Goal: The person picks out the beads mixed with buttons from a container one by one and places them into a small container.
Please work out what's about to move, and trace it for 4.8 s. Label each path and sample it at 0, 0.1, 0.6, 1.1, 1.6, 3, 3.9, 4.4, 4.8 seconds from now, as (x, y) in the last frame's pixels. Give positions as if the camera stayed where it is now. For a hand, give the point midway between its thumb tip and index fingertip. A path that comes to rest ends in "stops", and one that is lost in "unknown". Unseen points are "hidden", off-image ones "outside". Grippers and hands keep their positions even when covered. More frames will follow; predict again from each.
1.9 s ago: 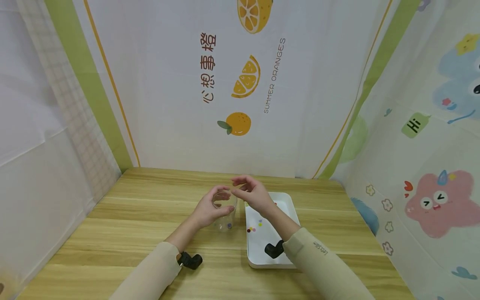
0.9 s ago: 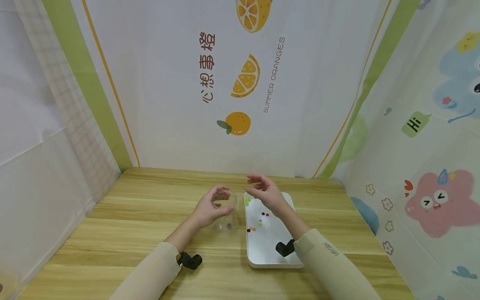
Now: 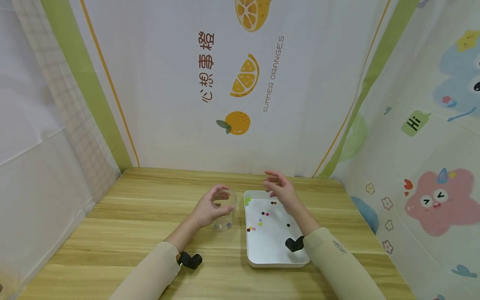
right hand: (261, 178) (262, 178) (261, 181) (253, 188) (246, 197) (244, 205) (244, 206) stops

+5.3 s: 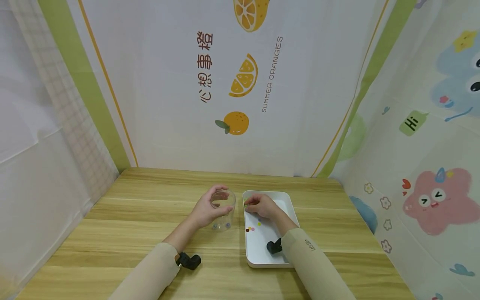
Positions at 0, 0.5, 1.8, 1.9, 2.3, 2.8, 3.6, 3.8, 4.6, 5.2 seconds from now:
small green bead: (245, 205) (245, 204) (250, 197) (250, 197) (252, 195) (253, 190) (252, 185) (251, 183) (247, 182) (238, 182)
right hand: (242, 208) (243, 206) (246, 200) (246, 199) (247, 196) (249, 192) (248, 186) (247, 184) (243, 183) (234, 183)

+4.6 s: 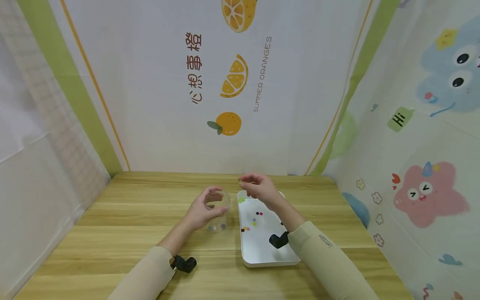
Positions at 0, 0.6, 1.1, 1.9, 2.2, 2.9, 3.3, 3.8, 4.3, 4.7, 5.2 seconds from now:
small green bead: (240, 182) (231, 183) (224, 186) (221, 188) hidden hidden hidden hidden hidden hidden hidden
right hand: (237, 184) (228, 184) (220, 187) (217, 190) (218, 187) (228, 182) (235, 181) (244, 180) (251, 181) (255, 182) (252, 187)

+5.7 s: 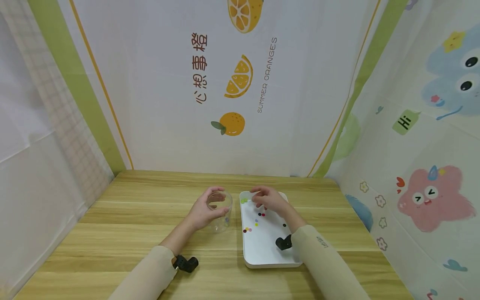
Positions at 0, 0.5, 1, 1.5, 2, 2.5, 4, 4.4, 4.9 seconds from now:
right hand: (247, 196) (243, 200) (242, 202) (243, 203) (243, 206) (241, 208) (244, 203) (247, 199) (249, 196)

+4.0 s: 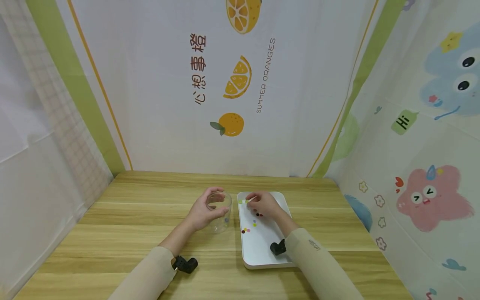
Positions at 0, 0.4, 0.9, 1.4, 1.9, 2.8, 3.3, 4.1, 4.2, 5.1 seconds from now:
small green bead: (247, 202) (250, 198) (253, 196) (253, 195) (251, 190) (233, 186) (225, 189) hidden hidden hidden
right hand: (243, 203) (247, 199) (248, 197) (248, 196) (247, 192) (229, 187) (222, 191) (225, 191) (225, 191) (243, 189)

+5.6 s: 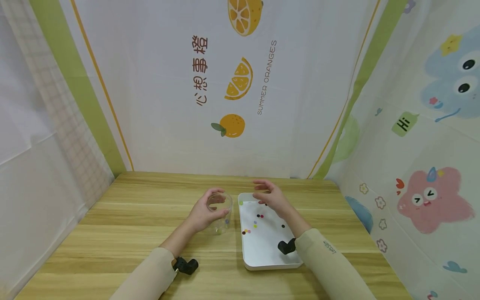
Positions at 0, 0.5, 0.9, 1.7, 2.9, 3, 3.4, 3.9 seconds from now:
right hand: (250, 188) (248, 189) (244, 194) (238, 202) stops

